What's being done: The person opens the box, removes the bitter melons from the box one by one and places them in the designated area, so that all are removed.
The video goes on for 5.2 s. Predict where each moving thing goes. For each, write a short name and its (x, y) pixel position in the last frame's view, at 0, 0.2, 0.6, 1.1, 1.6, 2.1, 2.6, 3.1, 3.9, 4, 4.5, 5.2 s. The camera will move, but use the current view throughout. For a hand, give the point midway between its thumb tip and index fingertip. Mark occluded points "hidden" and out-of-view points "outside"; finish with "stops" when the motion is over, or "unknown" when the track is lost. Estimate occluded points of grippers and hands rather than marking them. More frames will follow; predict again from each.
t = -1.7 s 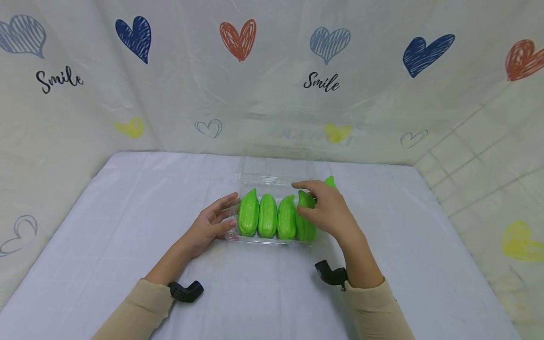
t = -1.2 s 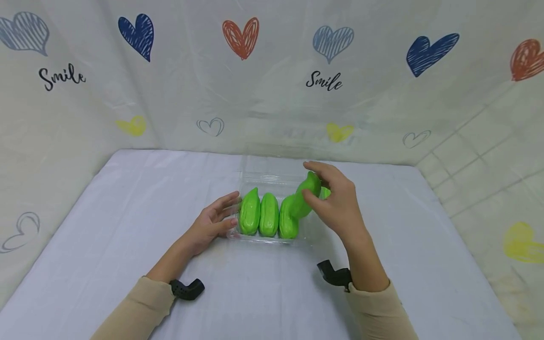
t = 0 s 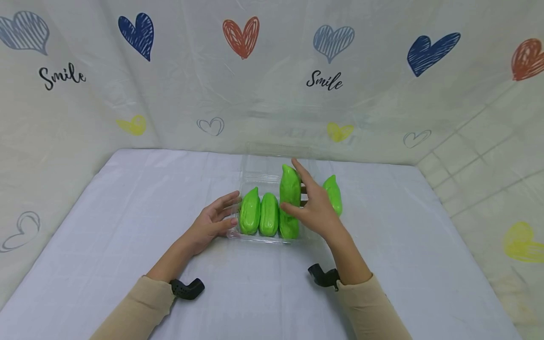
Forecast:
green toy bitter melon: (290, 190) (289, 190) (294, 185) (300, 181) (310, 177) (317, 175) (321, 175) (331, 174) (342, 172) (343, 172) (350, 173) (360, 174)
right hand: (294, 183) (294, 184) (298, 180) (306, 174) (318, 170) (326, 169) (330, 169) (339, 167) (351, 165) (353, 165) (360, 165) (371, 166)

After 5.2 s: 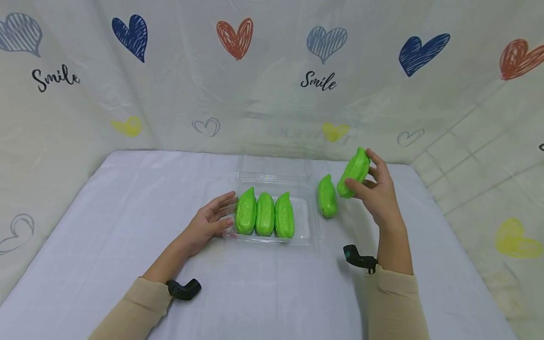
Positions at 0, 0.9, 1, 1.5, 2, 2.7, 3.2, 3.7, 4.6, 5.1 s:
green toy bitter melon: (354, 173) (357, 178) (356, 179) (354, 182) (353, 185) (353, 190) (353, 192) stops
right hand: (364, 165) (367, 169) (367, 170) (365, 172) (363, 175) (363, 180) (362, 181) (357, 183) (359, 179) (346, 165)

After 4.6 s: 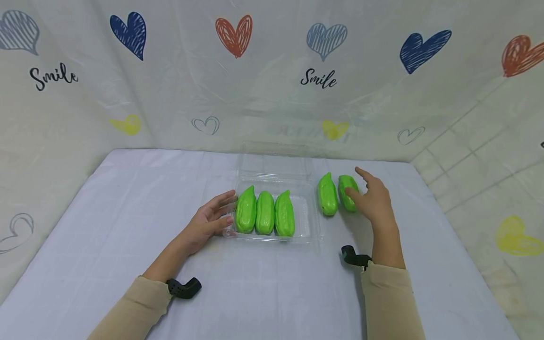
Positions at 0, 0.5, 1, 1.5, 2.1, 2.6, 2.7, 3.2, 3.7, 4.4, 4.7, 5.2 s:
right hand: (359, 177) (346, 163) (319, 170) (302, 181) (291, 189) (287, 193) (287, 194) (284, 199) stops

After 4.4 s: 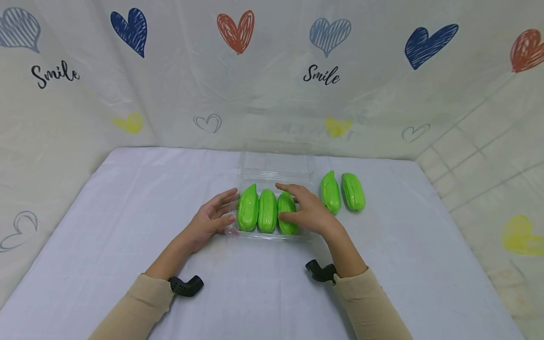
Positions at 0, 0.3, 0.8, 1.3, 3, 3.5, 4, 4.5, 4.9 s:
green toy bitter melon: (287, 212) (287, 212) (288, 212) (290, 206) (301, 192) (306, 190) (310, 188) (317, 186) (323, 184)
right hand: (284, 201) (285, 200) (286, 200) (290, 197) (302, 184) (308, 182) (314, 179) (320, 177) (325, 175)

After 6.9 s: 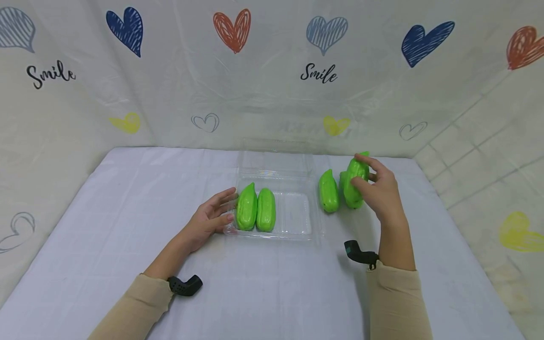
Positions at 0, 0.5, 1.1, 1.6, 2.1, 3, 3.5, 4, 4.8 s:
green toy bitter melon: (357, 177) (361, 178) (367, 181) (376, 183) (378, 185) (373, 188) stops
right hand: (364, 166) (369, 168) (376, 169) (383, 172) (383, 177) (381, 180) (362, 166) (333, 165) (294, 178)

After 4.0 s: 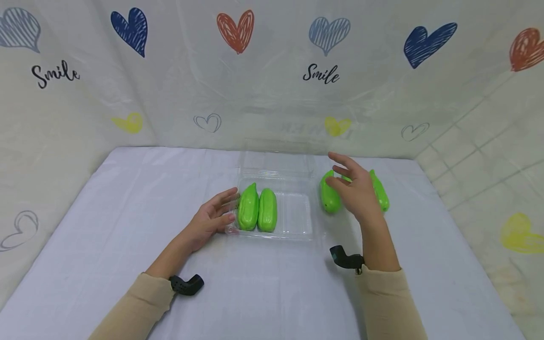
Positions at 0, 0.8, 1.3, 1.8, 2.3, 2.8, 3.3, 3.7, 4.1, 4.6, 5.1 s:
right hand: (335, 166) (297, 179) (280, 189) (273, 196) (269, 202) (267, 206) (268, 208) (268, 208) (269, 210) (273, 206) (275, 204)

